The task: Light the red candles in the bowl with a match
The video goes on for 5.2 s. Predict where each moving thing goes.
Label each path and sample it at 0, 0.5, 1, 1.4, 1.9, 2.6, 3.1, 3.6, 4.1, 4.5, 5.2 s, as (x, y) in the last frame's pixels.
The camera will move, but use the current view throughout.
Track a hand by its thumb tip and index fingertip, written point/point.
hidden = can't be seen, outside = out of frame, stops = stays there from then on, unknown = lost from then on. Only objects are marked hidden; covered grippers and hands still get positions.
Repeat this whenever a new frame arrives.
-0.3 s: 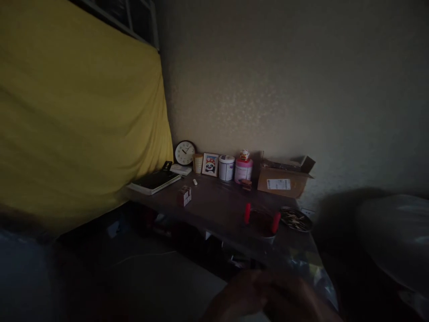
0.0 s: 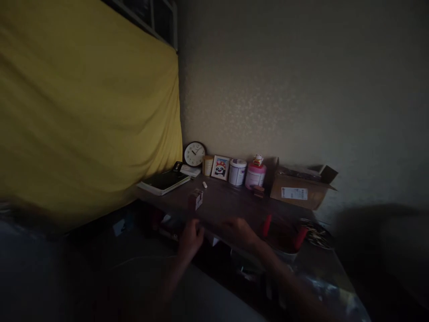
small brown matchbox: hidden hidden hidden hidden hidden hidden (197, 194) (196, 190) (220, 225) (281, 275) (306, 299)
left hand: (203, 228)/(203, 223) (200, 198)/(190, 189) (199, 198)/(193, 192) (199, 198)/(194, 192) (198, 198)/(194, 192) (198, 199)/(193, 191) stops
right hand: (225, 225)/(220, 230) (206, 199)/(202, 200) (201, 197)/(201, 195) (202, 197)/(201, 194) (203, 197)/(202, 198) (201, 195)/(200, 195) (200, 194)/(201, 194) (199, 189)/(202, 190) (225, 224)/(222, 225) (295, 277)/(285, 274) (321, 321)/(316, 306)

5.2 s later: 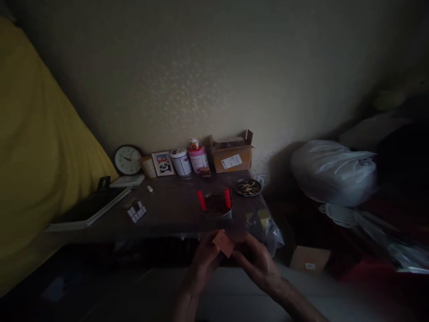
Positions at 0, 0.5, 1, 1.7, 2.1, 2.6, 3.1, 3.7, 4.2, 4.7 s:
left hand: (217, 245)/(222, 232) (216, 252)/(220, 233) (219, 251)/(221, 232) (218, 244)/(223, 227) (218, 246)/(221, 226) (225, 248)/(223, 229) (220, 246)/(222, 227) (221, 241)/(229, 234) (222, 245)/(230, 239) (220, 242)/(229, 239)
right hand: (234, 252)/(231, 244) (234, 260)/(230, 254) (235, 262)/(226, 255) (235, 256)/(231, 257) (237, 255)/(231, 253) (239, 242)/(236, 240) (239, 249)/(235, 247) (234, 253)/(229, 253) (235, 257)/(229, 257) (235, 256)/(230, 258)

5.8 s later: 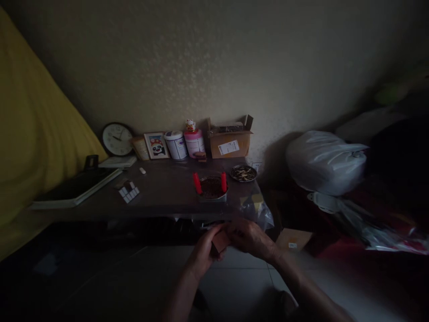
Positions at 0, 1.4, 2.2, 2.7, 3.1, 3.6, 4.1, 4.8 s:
small brown matchbox: (220, 241) (224, 239) (225, 238) (225, 238) (225, 237) (223, 233) (220, 223) (219, 220)
wooden match: hidden hidden hidden hidden hidden (245, 205) (237, 212) hidden
left hand: (220, 225)/(228, 225) (218, 247)/(230, 225) (221, 247)/(229, 222) (221, 246)/(228, 221) (221, 246)/(227, 220) (221, 243)/(225, 218) (220, 229)/(221, 215) (216, 223)/(219, 212)
right hand: (232, 234)/(231, 237) (241, 227)/(243, 226) (239, 223)/(239, 224) (239, 222)/(239, 224) (240, 222)/(239, 223) (252, 206)/(253, 206) (243, 211)/(242, 208) (236, 219)/(232, 217)

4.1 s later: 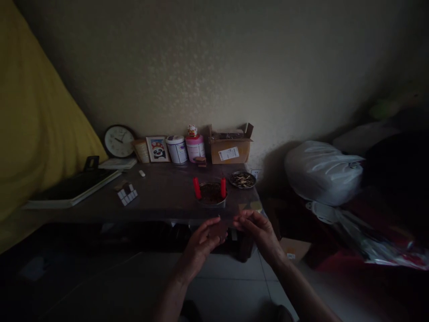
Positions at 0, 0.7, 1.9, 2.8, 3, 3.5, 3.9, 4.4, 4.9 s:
small brown matchbox: (218, 230) (217, 227) (212, 224) (213, 225) (213, 224) (211, 223) (210, 221) (203, 218) (201, 216)
wooden match: (235, 219) hidden hidden hidden hidden hidden (237, 207) (245, 204) (245, 204)
left hand: (218, 236)/(219, 221) (215, 229)/(218, 218) (210, 225)/(214, 217) (212, 226)/(214, 218) (211, 225)/(214, 218) (211, 221)/(215, 217) (207, 222)/(211, 218) (201, 219)/(205, 214) (198, 217)/(202, 213)
right hand: (242, 218)/(241, 215) (234, 225)/(230, 224) (230, 225)/(224, 222) (231, 223)/(226, 219) (233, 223)/(227, 219) (239, 223)/(232, 219) (243, 210)/(239, 210) (252, 207)/(248, 206) (251, 207)/(249, 209)

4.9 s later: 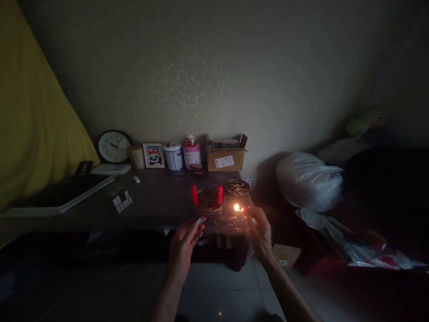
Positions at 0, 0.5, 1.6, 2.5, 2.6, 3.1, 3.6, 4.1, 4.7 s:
wooden match: (241, 210) (238, 207) (225, 186) (224, 186) (224, 185) (227, 184) (249, 185) (266, 190) (257, 196)
right hand: (246, 213)/(244, 215) (244, 211)/(241, 211) (232, 187)/(231, 188) (229, 187)/(229, 188) (229, 187)/(230, 188) (232, 186)/(231, 187) (259, 183)/(259, 188) (273, 189)/(272, 192) (259, 195)/(259, 196)

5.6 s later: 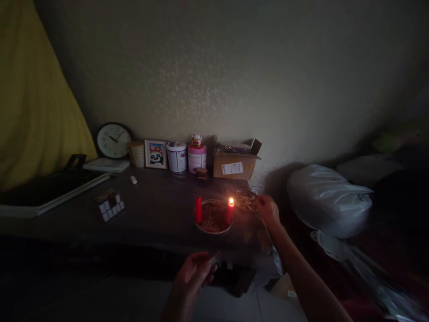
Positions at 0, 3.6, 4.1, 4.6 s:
small brown matchbox: (212, 261) hidden hidden (231, 289)

